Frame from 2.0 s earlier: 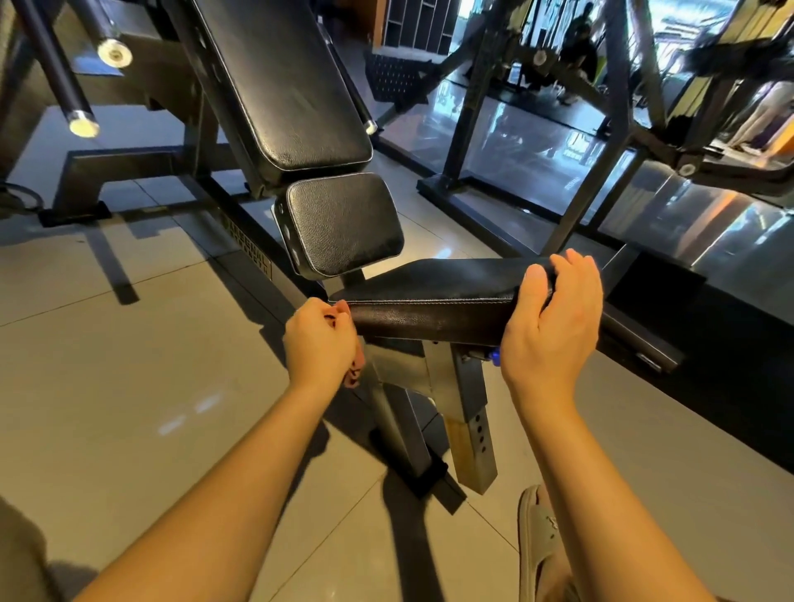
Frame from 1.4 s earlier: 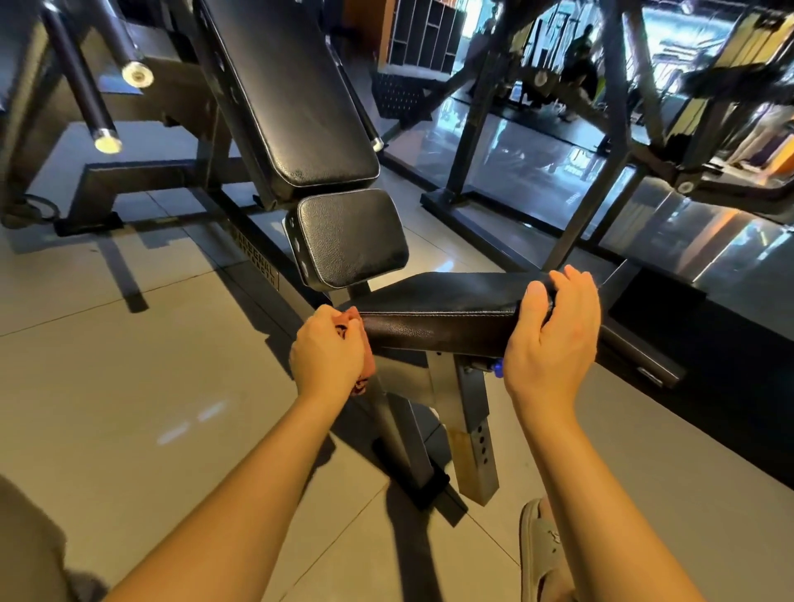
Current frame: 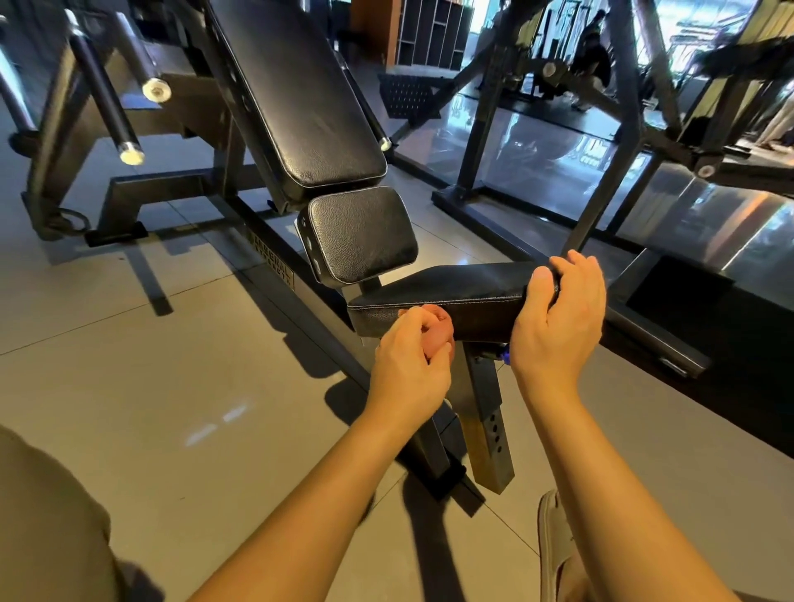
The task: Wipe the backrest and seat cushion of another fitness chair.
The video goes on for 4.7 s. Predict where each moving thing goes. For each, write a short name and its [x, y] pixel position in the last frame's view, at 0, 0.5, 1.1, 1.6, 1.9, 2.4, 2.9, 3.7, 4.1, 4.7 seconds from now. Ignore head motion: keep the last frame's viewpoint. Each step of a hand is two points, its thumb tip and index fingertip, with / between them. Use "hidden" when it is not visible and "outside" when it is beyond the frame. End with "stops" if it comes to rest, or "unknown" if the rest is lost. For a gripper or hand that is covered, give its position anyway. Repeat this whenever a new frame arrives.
reddish-orange cleaning cloth: [437, 333] [377, 311] [465, 373] [456, 329] [459, 330] [433, 320] [410, 330] [378, 334] [350, 337] [345, 345]
left hand: [452, 341]/[449, 331] [388, 321]/[388, 316] [468, 386]/[470, 378] [445, 308]/[453, 287] [439, 304]/[444, 286] [443, 319]/[445, 306] [409, 315]/[410, 306] [368, 319]/[370, 308] [336, 330]/[352, 323] [348, 320]/[350, 307]
right hand: [548, 272]/[549, 261] [548, 273]/[549, 261] [547, 274]/[549, 261] [545, 273]/[549, 261] [547, 272]/[549, 260] [548, 273]/[549, 260] [545, 273]/[545, 262] [545, 273]/[545, 262] [544, 274]/[544, 265] [391, 292]/[385, 292]

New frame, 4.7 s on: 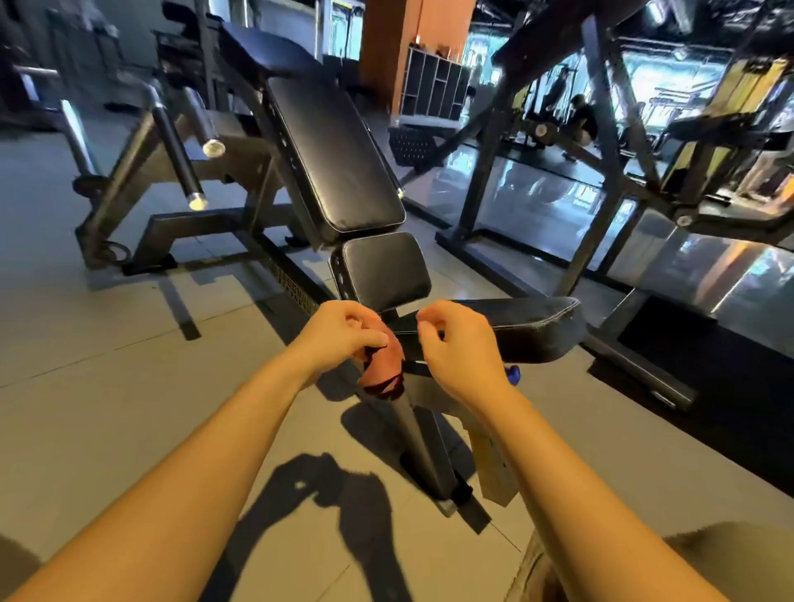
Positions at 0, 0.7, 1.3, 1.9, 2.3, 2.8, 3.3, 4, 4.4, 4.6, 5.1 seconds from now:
reddish-orange cleaning cloth: [382, 360] [329, 311] [324, 292] [331, 274] [335, 266] [335, 271] [335, 252] [337, 273] [326, 241] [337, 276] [339, 278]
left hand: [385, 340]/[386, 329] [338, 274]/[337, 282] [315, 268]/[319, 279] [315, 248]/[320, 249] [327, 248]/[328, 247] [331, 259]/[334, 262] [330, 251]/[333, 252] [338, 274]/[339, 274] [329, 239]/[331, 241] [339, 276]/[340, 275] [337, 270]/[338, 270]
right hand: [422, 318]/[416, 318] [335, 315]/[340, 302] [320, 301]/[344, 296] [360, 268]/[370, 256] [364, 260]/[371, 242] stops

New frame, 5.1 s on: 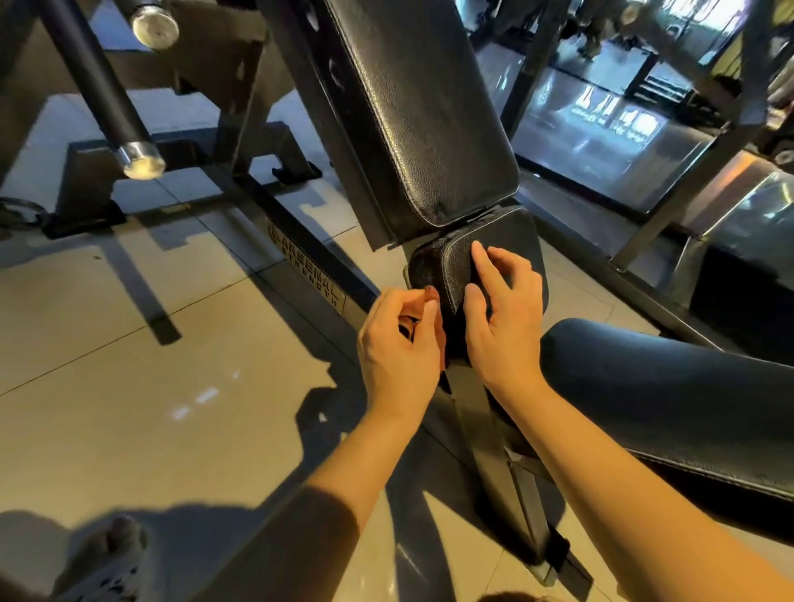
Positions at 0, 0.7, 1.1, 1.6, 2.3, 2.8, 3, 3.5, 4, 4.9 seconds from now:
reddish-orange cleaning cloth: [434, 317] [435, 375] [438, 370] [461, 403] [444, 362] [428, 301] [433, 336] [422, 282] [421, 285] [412, 293]
left hand: [429, 301]/[432, 301] [437, 348]/[436, 336] [440, 344]/[441, 331] [456, 375]/[461, 372] [440, 331]/[435, 330] [425, 269]/[426, 266] [432, 303]/[431, 295] [420, 250]/[425, 245] [411, 245]/[413, 244] [411, 275]/[424, 269]
right hand: [476, 282]/[482, 245] [476, 281]/[481, 244] [476, 283]/[478, 245] [484, 279]/[482, 244] [489, 269]/[478, 244] [487, 268]/[478, 244] [485, 271]/[477, 243] [482, 271]/[478, 242] stops

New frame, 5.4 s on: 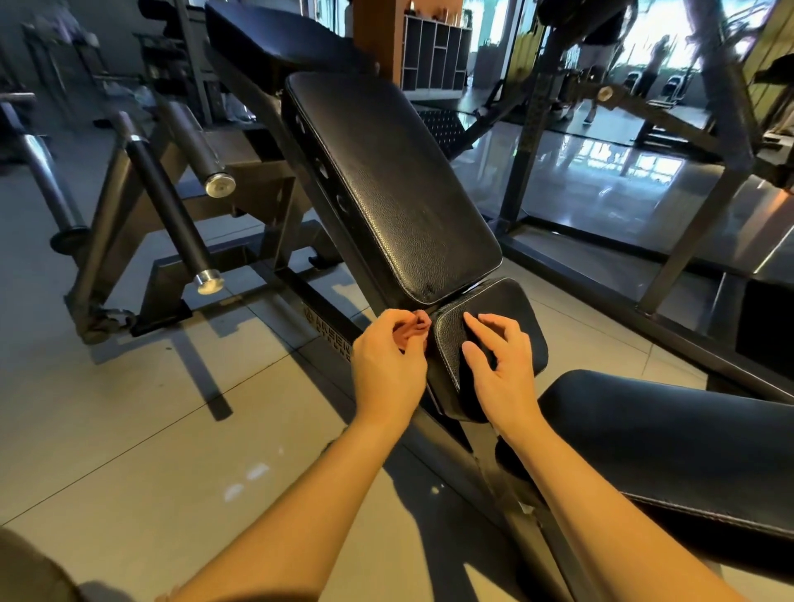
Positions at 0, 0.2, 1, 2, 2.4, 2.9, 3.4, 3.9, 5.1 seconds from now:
reddish-orange cleaning cloth: [412, 330] [418, 349] [448, 435] [379, 340] [364, 290] [360, 265] [366, 249] [350, 220] [365, 255]
left hand: [420, 331]/[426, 321] [417, 359]/[434, 346] [445, 419]/[449, 410] [363, 299]/[363, 302] [369, 266]/[366, 262] [354, 241]/[353, 239] [339, 226]/[343, 231] [321, 195]/[327, 200] [352, 230]/[354, 236]
right hand: [468, 339]/[467, 313] [469, 338]/[467, 313] [483, 349]/[467, 315] [461, 272]/[448, 263] [414, 228]/[406, 223] [406, 232]/[407, 217] [405, 228]/[410, 208] stops

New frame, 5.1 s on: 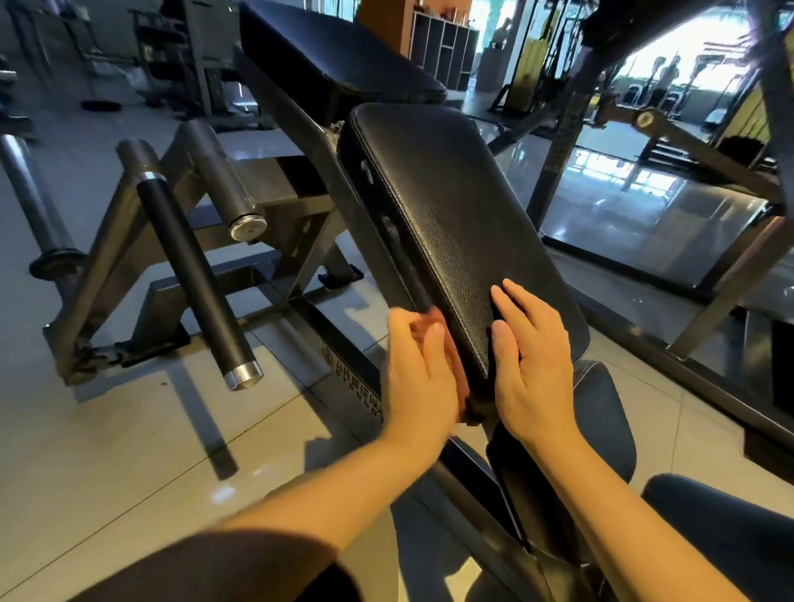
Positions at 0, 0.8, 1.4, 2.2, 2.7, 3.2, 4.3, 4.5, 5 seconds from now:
reddish-orange cleaning cloth: [452, 354] [380, 213] [379, 216] [408, 246] [407, 258] [418, 269] [418, 273] [376, 194] [409, 282]
left hand: [432, 317]/[438, 329] [355, 182]/[356, 190] [355, 189]/[358, 197] [389, 214]/[394, 221] [398, 231]/[403, 241] [404, 239]/[409, 247] [411, 248]/[412, 256] [364, 171]/[364, 181] [402, 253]/[406, 267]
right hand: [504, 320]/[498, 285] [504, 317]/[496, 285] [505, 316]/[497, 285] [457, 225]/[454, 198] stops

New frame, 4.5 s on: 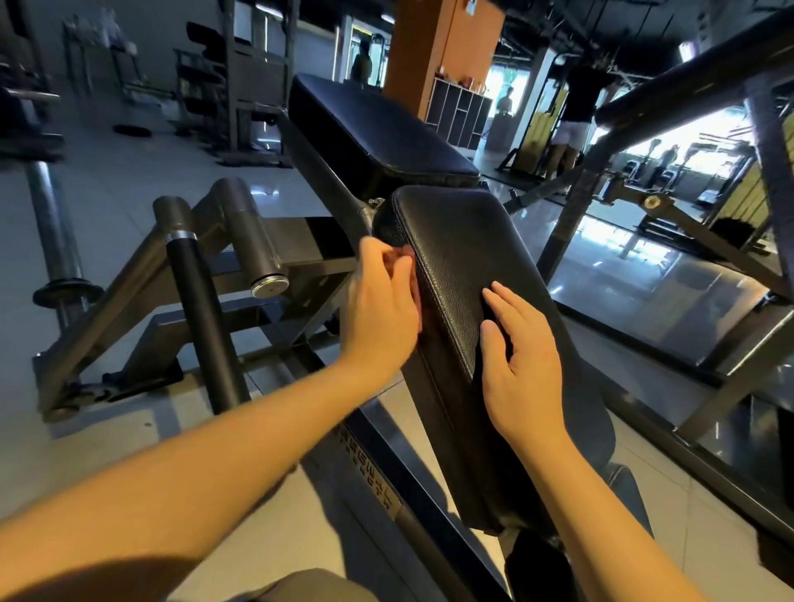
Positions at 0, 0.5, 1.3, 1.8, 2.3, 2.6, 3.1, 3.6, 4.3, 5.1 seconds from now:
reddish-orange cleaning cloth: [409, 276] [437, 372] [466, 428] [460, 426] [341, 249] [368, 252] [396, 278] [440, 402] [428, 338] [484, 523]
left hand: [401, 252]/[399, 261] [433, 341]/[435, 355] [458, 393]/[458, 403] [475, 418]/[467, 424] [338, 204]/[321, 198] [375, 221]/[364, 215] [402, 252]/[398, 240] [448, 383]/[453, 376] [439, 330]/[431, 333] [493, 505]/[489, 502]
right hand: [492, 319]/[487, 284] [493, 317]/[487, 285] [491, 317]/[486, 286] [492, 318]/[488, 287] [492, 321]/[489, 289] [493, 319]/[491, 288] [491, 318]/[489, 287] [514, 350]/[505, 318] [525, 384]/[514, 347] [588, 455]/[557, 419]

